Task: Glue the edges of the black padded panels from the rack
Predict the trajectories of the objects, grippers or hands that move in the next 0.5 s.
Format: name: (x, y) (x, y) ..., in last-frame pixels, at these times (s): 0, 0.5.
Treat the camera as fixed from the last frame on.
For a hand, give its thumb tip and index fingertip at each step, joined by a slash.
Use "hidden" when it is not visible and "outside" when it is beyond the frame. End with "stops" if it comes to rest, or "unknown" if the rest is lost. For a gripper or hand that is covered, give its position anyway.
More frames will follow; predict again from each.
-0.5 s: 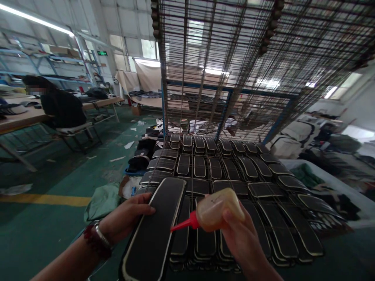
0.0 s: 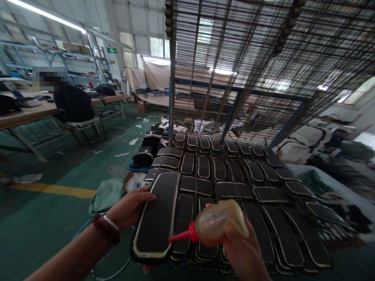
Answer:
glue squeeze bottle with red nozzle: (217, 222) (209, 193)
left hand: (159, 199)/(163, 191) (163, 206)/(167, 196)
right hand: (228, 225)/(224, 205) (217, 189)/(211, 188)

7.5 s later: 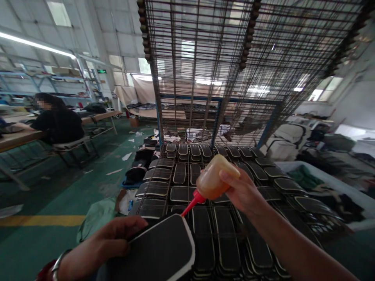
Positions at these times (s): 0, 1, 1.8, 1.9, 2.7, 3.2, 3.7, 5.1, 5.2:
glue squeeze bottle with red nozzle: (214, 180) (221, 185) (206, 195) (202, 199) (179, 224) (183, 209) (175, 227) hidden hidden
black padded panel with white edging: (154, 253) (146, 240) (143, 237) (141, 239) (127, 233) (124, 228) hidden hidden hidden
left hand: (134, 253)/(152, 233) (131, 239)/(141, 218) (137, 231)/(138, 213) (136, 230)/(137, 213) (116, 225)/(117, 211) (106, 237)/(96, 237) unknown
right hand: (220, 171)/(215, 166) (228, 176)/(223, 175) (213, 188)/(211, 187) (210, 192)/(208, 189) (187, 219)/(185, 203) (189, 205)/(189, 195) (183, 223)/(183, 209) unknown

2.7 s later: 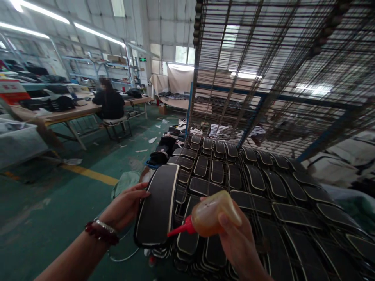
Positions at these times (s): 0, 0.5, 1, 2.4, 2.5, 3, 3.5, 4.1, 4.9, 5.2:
glue squeeze bottle with red nozzle: (212, 215) (215, 202) (204, 216) hidden hidden hidden hidden (207, 203) (234, 183) (234, 185)
black padded panel with white edging: (158, 205) (155, 200) hidden hidden hidden hidden (150, 226) (157, 214) (166, 214) (168, 214)
left hand: (151, 196)/(152, 184) (141, 202)/(135, 199) unknown
right hand: (222, 213)/(219, 197) (224, 201)/(221, 190) (214, 215)/(213, 201) unknown

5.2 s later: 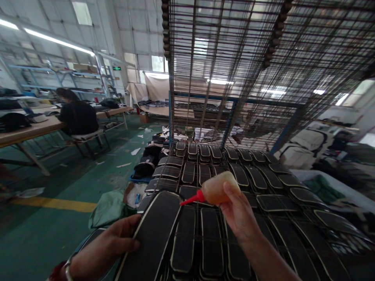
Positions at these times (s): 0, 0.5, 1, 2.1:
glue squeeze bottle with red nozzle: (218, 190) (210, 206) (199, 231) (189, 200)
black padded panel with white edging: (152, 237) (147, 245) (137, 258) (148, 251)
left hand: (143, 247)/(157, 227) (143, 244)/(154, 227) (139, 237)/(148, 220) (146, 237)/(151, 221)
right hand: (224, 183)/(221, 181) (217, 200)/(215, 194) (207, 228)/(206, 209) (195, 194)/(195, 190)

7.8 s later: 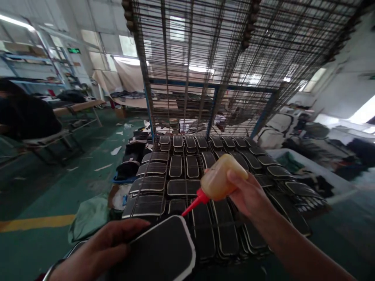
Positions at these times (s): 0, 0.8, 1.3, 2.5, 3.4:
glue squeeze bottle with red nozzle: (220, 180) (229, 187) (237, 192) (219, 209) (219, 210)
black padded panel with white edging: (154, 254) (158, 248) (155, 238) (155, 236) (148, 213)
left hand: (132, 246)/(151, 227) (144, 236)/(161, 221) (141, 225)/(153, 210) (154, 216)/(154, 199) (131, 211)/(126, 205)
right hand: (228, 172)/(222, 167) (237, 180)/(230, 171) (249, 185)/(237, 176) (227, 202)/(221, 193) (232, 208)/(226, 194)

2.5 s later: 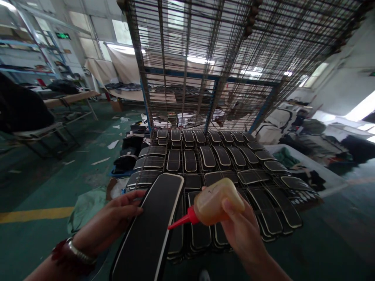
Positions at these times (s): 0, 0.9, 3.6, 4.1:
black padded panel with white edging: (150, 229) (144, 207) hidden (151, 205)
left hand: (149, 210)/(150, 193) (126, 205)/(121, 199) unknown
right hand: (224, 197)/(218, 187) (228, 203)/(223, 188) unknown

